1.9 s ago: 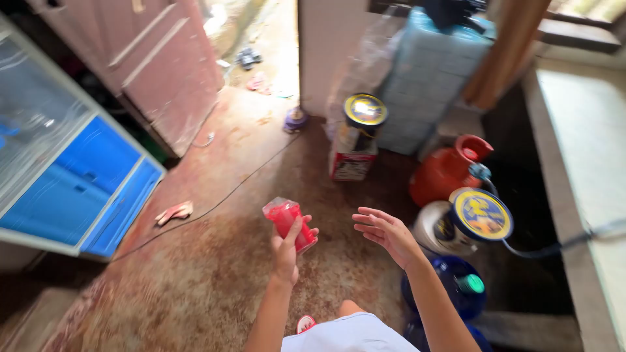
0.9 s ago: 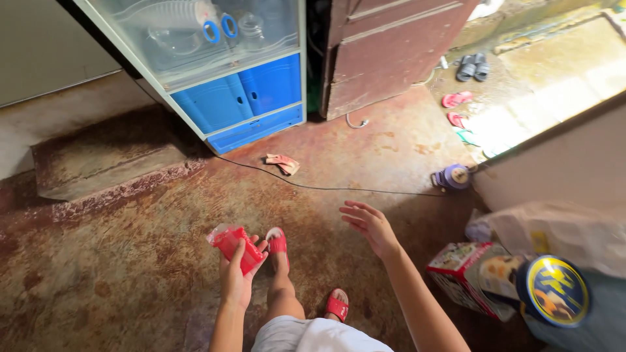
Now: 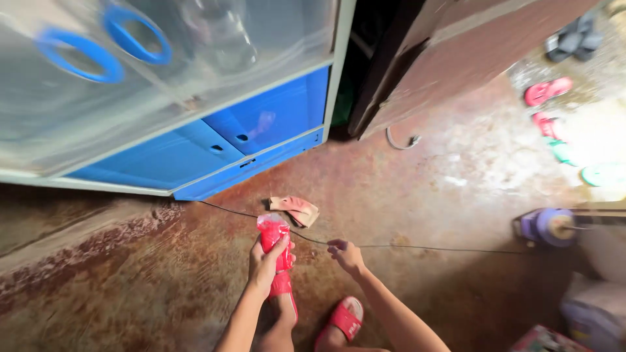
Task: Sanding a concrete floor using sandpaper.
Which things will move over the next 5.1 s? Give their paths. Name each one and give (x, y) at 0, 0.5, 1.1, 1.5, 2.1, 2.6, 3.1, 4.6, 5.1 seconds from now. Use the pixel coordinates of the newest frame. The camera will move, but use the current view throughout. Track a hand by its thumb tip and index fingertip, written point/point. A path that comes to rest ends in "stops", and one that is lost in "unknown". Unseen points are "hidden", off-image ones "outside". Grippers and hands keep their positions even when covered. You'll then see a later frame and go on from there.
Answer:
red plastic pouch of paste: (275, 241) (301, 175) (303, 168) (303, 169) (289, 167) (265, 180) (254, 203) (280, 212) (293, 236)
stained tan folded sandpaper sheet: (295, 209) (326, 201) (336, 186) (336, 189) (332, 181) (319, 171) (307, 169) (368, 184) (361, 194)
left hand: (285, 238)/(283, 232) (304, 171)/(305, 173) (309, 166)/(303, 168) (307, 169)/(301, 167) (294, 165)/(290, 167) (269, 177)/(267, 179) (258, 199)/(258, 200) (283, 208)/(284, 209) (297, 238)/(299, 233)
right hand: (331, 248)/(329, 244) (308, 203)/(304, 190) (330, 186)/(331, 173) (328, 188)/(328, 175) (336, 179)/(334, 171) (328, 173)/(320, 163) (305, 167)/(300, 159) (359, 181)/(360, 175) (363, 195)/(358, 183)

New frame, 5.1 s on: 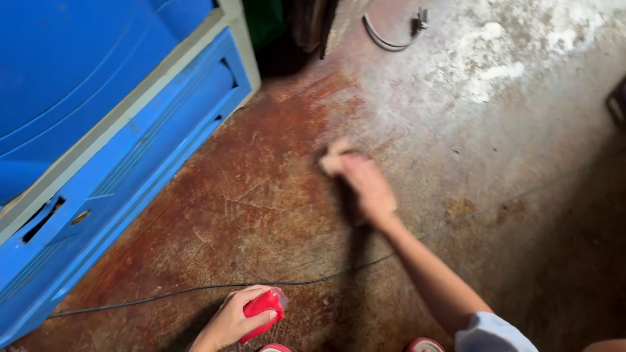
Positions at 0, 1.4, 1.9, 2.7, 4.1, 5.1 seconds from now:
red plastic pouch of paste: (264, 311) (414, 267) (408, 280) (369, 164) (379, 218) (364, 189)
stained tan folded sandpaper sheet: (350, 174) (500, 275) (490, 270) (479, 268) (508, 251) (431, 237)
thin black electrical cord: (337, 275) (419, 254) (413, 255) (387, 140) (393, 159) (393, 159)
left hand: (272, 317)/(272, 295) (408, 276)/(416, 255) (395, 286)/(411, 258) (376, 169)/(372, 138) (385, 221)/(373, 213) (368, 196)/(358, 188)
right hand: (358, 182)/(342, 165) (511, 278)/(524, 265) (503, 273)/(511, 260) (469, 265)/(483, 250) (499, 250)/(518, 235) (438, 242)/(447, 226)

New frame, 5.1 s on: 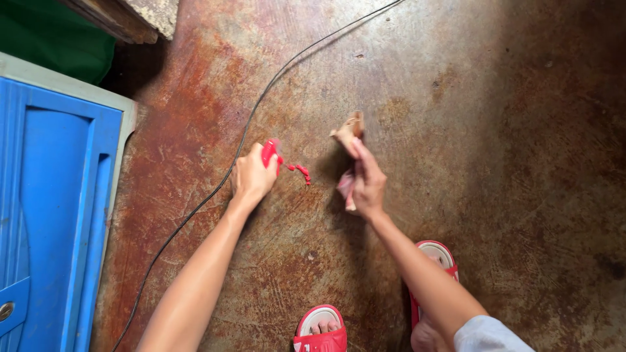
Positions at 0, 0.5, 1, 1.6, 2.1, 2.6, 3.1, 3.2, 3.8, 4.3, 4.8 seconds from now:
red plastic pouch of paste: (271, 154) (215, 163) (212, 165) (227, 158) (222, 149) (264, 147) (343, 129) (346, 127) (431, 100) (428, 89) (419, 94)
stained tan folded sandpaper sheet: (349, 161) (308, 198) (289, 223) (229, 277) (213, 249) (416, 156) (323, 186) (370, 167) (379, 176) (452, 126) (502, 153)
left hand: (277, 159)/(266, 157) (217, 148)/(217, 150) (214, 153)/(214, 156) (229, 148)/(227, 150) (226, 137)/(224, 140) (273, 136)/(267, 138) (355, 121)/(348, 121) (357, 117)/(348, 121) (443, 92)/(430, 92) (441, 81)/(430, 82) (432, 86)/(421, 88)
right hand: (359, 161)/(356, 143) (299, 199)/(283, 190) (293, 230)/(274, 227) (234, 285)/(218, 274) (213, 270)/(197, 253) (394, 167)/(397, 139) (318, 187)/(317, 166) (356, 178)/(358, 154) (373, 179)/(370, 157) (437, 135)/(446, 107) (493, 154)/(504, 133)

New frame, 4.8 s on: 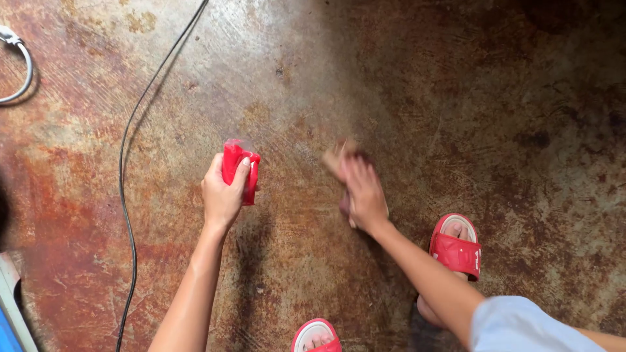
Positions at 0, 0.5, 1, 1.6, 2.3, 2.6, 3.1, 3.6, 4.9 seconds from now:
red plastic pouch of paste: (241, 171) (250, 171) (291, 151) (307, 128) (396, 118) (408, 103) (400, 97) (319, 104) (256, 151)
stained tan folded sandpaper sheet: (352, 178) (325, 220) (314, 188) (357, 103) (444, 135) (448, 129) (452, 129) (339, 97) (284, 97)
left hand: (245, 161)/(242, 161) (255, 162)/(249, 164) (309, 158)/(292, 142) (326, 127)/(317, 115) (406, 120)/(390, 120) (412, 109)/(398, 103) (401, 110)/(392, 98) (328, 91)/(318, 95) (261, 140)/(256, 142)
right hand: (347, 181)/(343, 160) (324, 224)/(310, 206) (294, 178)/(293, 161) (351, 114)/(354, 86) (437, 132)/(457, 114) (440, 127)/(456, 108) (453, 126)/(462, 109) (344, 105)/(343, 78) (283, 121)/(278, 79)

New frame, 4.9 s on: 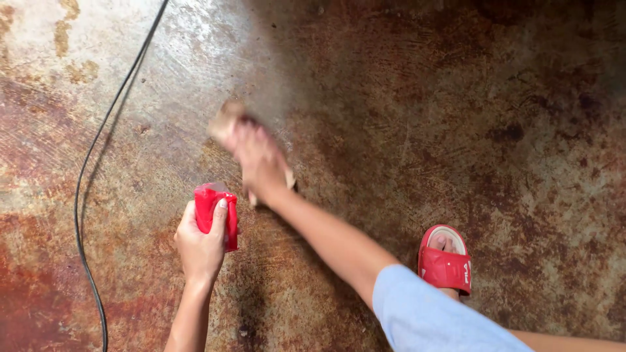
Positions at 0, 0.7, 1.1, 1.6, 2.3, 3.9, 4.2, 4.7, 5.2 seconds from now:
red plastic pouch of paste: (216, 213) (223, 211) (235, 205) (242, 197) (233, 198) (107, 274) (186, 145) (262, 41) (284, 19)
stained tan folded sandpaper sheet: (246, 147) (309, 182) (334, 218) (310, 229) (396, 171) (243, 114) (313, 17) outside outside
left hand: (221, 202)/(216, 203) (229, 198)/(226, 200) (242, 191)/(236, 193) (249, 185)/(240, 181) (240, 186)/(233, 184) (118, 260)/(100, 252) (199, 129)/(171, 114) (275, 17)/(260, 26) outside/(285, 6)
right hand: (249, 170)/(238, 131) (298, 191)/(298, 177) (316, 210)/(304, 206) (311, 226)/(310, 211) (382, 176)/(393, 156) (236, 102)/(232, 110) (323, 22)/(306, 19) outside (379, 3)/outside

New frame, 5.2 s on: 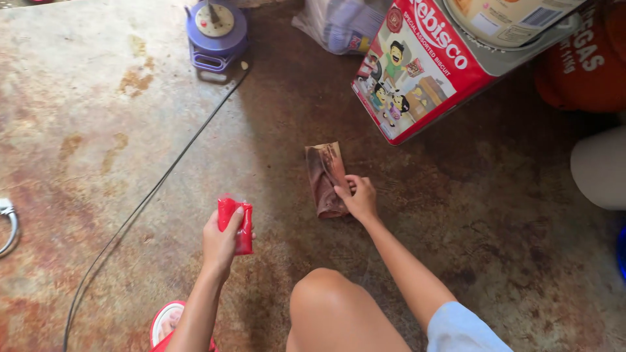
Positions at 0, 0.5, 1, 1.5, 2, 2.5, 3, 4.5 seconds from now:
red plastic pouch of paste: (236, 224) (253, 190) (258, 182) (257, 186) (260, 185) (257, 183) (253, 182) (314, 182)
stained tan folded sandpaper sheet: (328, 180) (361, 169) (360, 143) (384, 174) (361, 167) (372, 161) (305, 191) (385, 187)
left hand: (239, 209)/(241, 211) (257, 175)/(259, 179) (262, 168)/(263, 171) (261, 171)/(263, 174) (264, 171)/(265, 174) (261, 168)/(263, 171) (254, 167)/(257, 169) (314, 187)/(307, 180)
right hand: (338, 185)/(347, 177) (388, 167)/(386, 161) (373, 139)/(370, 128) (421, 183)/(421, 177) (358, 167)/(360, 154) (355, 160)/(370, 141) (302, 197)/(298, 177) (377, 184)/(386, 165)

